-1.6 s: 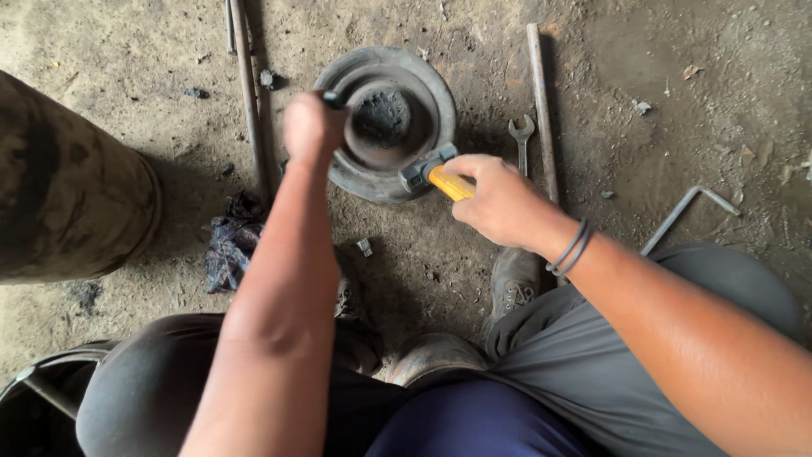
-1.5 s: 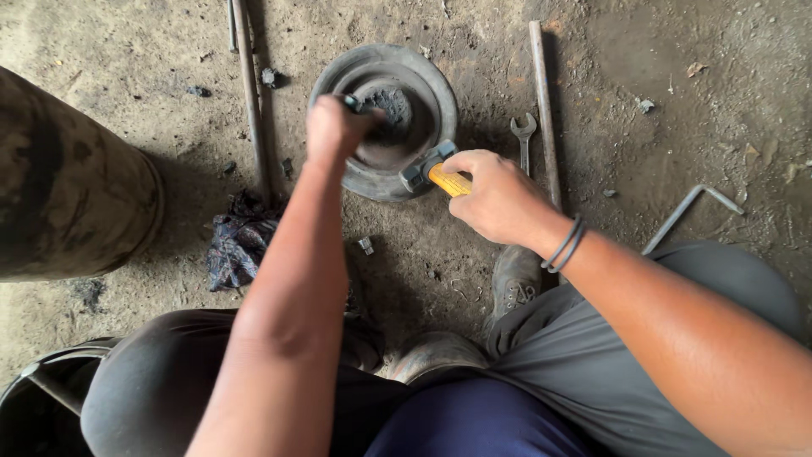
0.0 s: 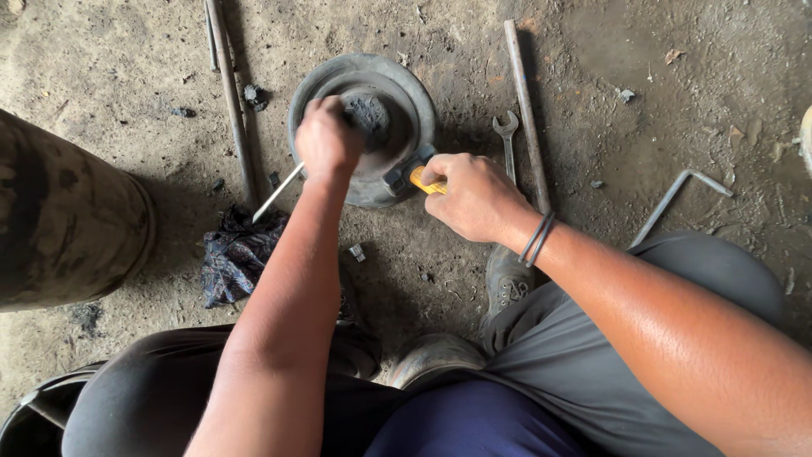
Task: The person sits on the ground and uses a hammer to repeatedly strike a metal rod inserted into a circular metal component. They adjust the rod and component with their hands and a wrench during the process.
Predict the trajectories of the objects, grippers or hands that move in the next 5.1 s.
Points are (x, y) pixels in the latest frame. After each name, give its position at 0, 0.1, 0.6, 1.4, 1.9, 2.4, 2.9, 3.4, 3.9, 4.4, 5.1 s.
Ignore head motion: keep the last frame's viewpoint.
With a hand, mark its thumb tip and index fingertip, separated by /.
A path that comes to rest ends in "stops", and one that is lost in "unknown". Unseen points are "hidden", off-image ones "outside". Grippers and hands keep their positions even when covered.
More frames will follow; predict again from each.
sledge hammer with yellow handle: (422, 179) (424, 179) (424, 176) (427, 174) (425, 176) (426, 175) (427, 175) (304, 262) (222, 373) (242, 323) hidden
screwdriver with green handle: (296, 171) (316, 171) (314, 180) (321, 180) (327, 121) (302, 199) (336, 230) hidden hidden hidden hidden
left hand: (350, 118)/(344, 116) (373, 127)/(367, 124) (374, 137)/(370, 130) (365, 130)/(358, 130) (337, 116)/(327, 111) (409, 151)/(409, 133) (435, 195)/(427, 172) (310, 244)/(288, 222) (222, 362)/(211, 353) (263, 338)/(255, 347) (267, 249)/(255, 245)
right hand: (431, 196)/(427, 178) (431, 195)/(428, 177) (433, 193)/(430, 176) (434, 194)/(433, 179) (429, 194)/(431, 178) (429, 190)/(428, 173) (415, 183)/(420, 160) (373, 250)/(364, 214) (415, 244)/(416, 242) (415, 287)/(425, 272) (433, 271)/(438, 268)

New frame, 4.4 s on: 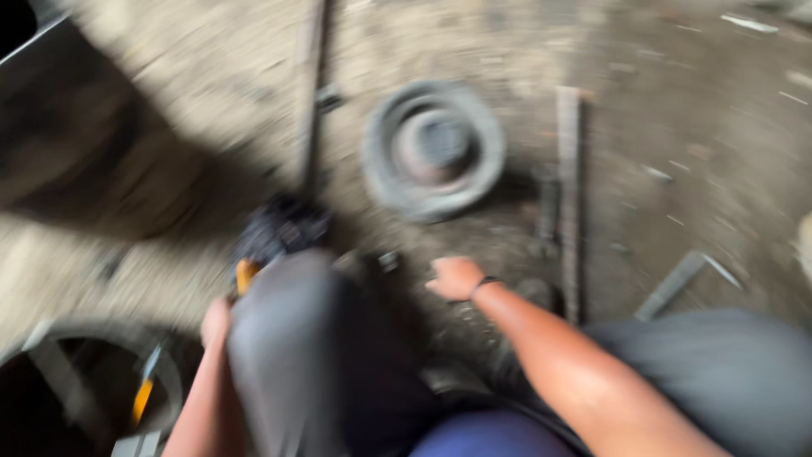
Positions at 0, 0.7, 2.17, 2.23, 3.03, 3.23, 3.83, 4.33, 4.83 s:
open-ended steel wrench: (548, 216) (548, 216) (511, 239) (510, 244) (320, 253) (246, 229) (381, 211) stops
left hand: (263, 296)/(250, 303) (299, 210)/(288, 205) (360, 264)/(371, 262) (360, 260)/(369, 254) (326, 263)/(325, 259) (240, 251)/(220, 261) (293, 145)/(277, 133) (341, 161)/(334, 134) (414, 116)/(407, 80)
right hand: (429, 284)/(440, 273) (446, 275)/(449, 276) (480, 280)/(498, 285) (481, 284)/(499, 289) (329, 293)/(337, 295) (394, 271)/(401, 267) (674, 226)/(690, 225) (542, 325)/(553, 334) (528, 331)/(535, 340)

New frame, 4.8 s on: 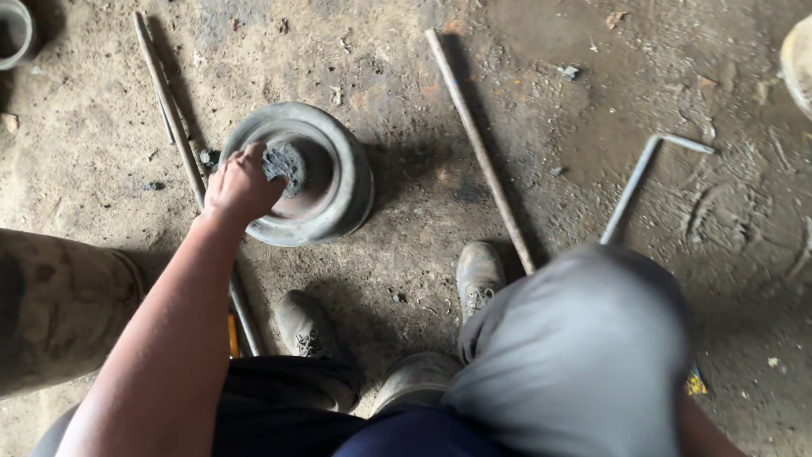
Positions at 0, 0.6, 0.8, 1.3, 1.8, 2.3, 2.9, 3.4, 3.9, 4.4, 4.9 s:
round grey metal and rubber component: (298, 174) (299, 195) (312, 207) (372, 226) (444, 190) (442, 145) (498, 157) (554, 184) (599, 215) (631, 253) (600, 235)
left hand: (280, 179)/(255, 146) (279, 152)/(244, 150) (297, 171)/(252, 159) (418, 218)/(415, 187) (414, 200)/(377, 155) (383, 141)/(372, 128) (429, 191)/(416, 143) (560, 225)/(544, 151) (572, 263)/(580, 183) (564, 258)/(570, 206) (367, 263)/(356, 241)
right hand: (534, 293)/(547, 297) (534, 275)/(542, 278) (511, 254)/(515, 256) (445, 240)/(454, 174) (487, 222)/(509, 201) (521, 183)/(538, 174) (496, 132)/(543, 76) (542, 135)/(557, 117) (634, 209)/(675, 198) (633, 272)/(665, 259) (503, 194)/(512, 190)

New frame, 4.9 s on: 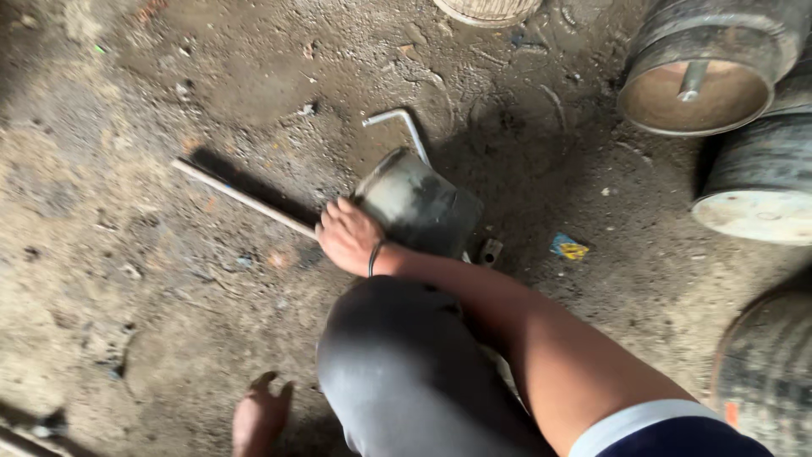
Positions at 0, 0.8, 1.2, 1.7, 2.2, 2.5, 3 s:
round grey metal and rubber component: (416, 209) (519, 196) (634, 196) (645, 150) (645, 150) hidden hidden
left hand: (289, 380)/(268, 369) (258, 362)/(243, 356) (265, 360)/(248, 356) (282, 367)/(267, 363) (262, 384)/(234, 371) (106, 454)/(55, 436) outside
right hand: (326, 242)/(332, 231) (596, 169)/(604, 170) (627, 233)/(652, 244) (471, 286)/(476, 265) (379, 213)/(389, 208) (143, 193)/(161, 175) (225, 35)/(237, 31)

